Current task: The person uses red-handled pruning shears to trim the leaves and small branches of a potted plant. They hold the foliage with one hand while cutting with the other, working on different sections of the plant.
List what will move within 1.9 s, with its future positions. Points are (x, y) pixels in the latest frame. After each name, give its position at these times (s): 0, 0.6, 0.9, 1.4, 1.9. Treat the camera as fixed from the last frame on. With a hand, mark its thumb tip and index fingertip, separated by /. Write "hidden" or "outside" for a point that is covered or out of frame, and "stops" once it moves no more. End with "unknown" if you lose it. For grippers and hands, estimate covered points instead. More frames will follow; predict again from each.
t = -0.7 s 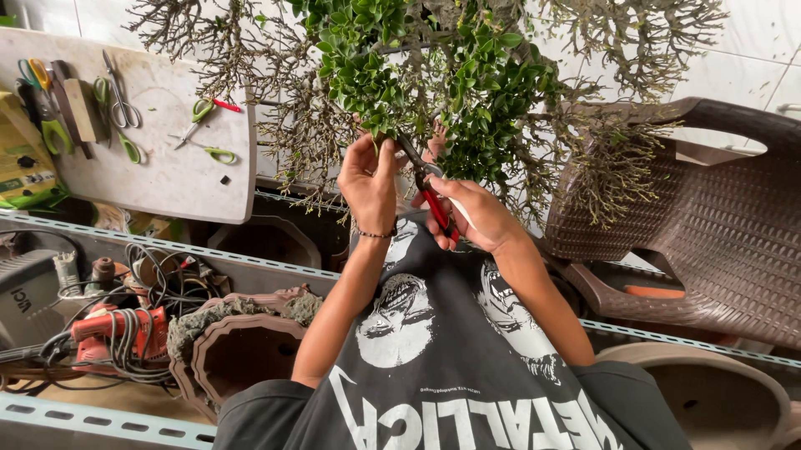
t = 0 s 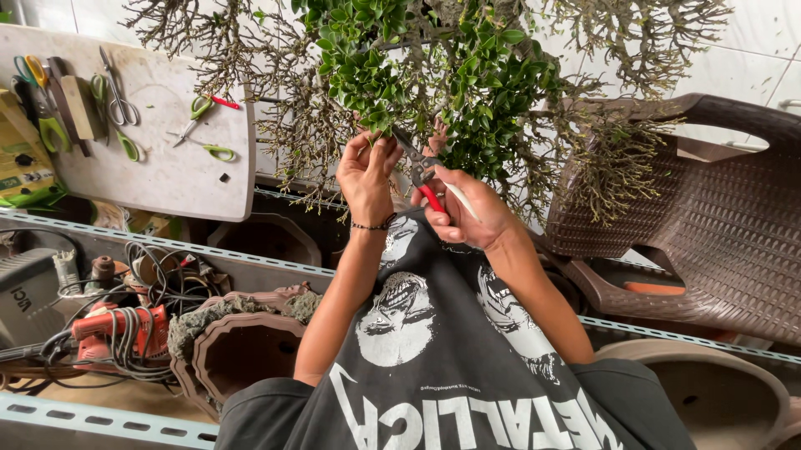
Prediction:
right hand: (439, 167)/(415, 199) (438, 173)/(415, 204) (444, 176)/(415, 207) (444, 169)/(422, 200) (423, 185)/(426, 208)

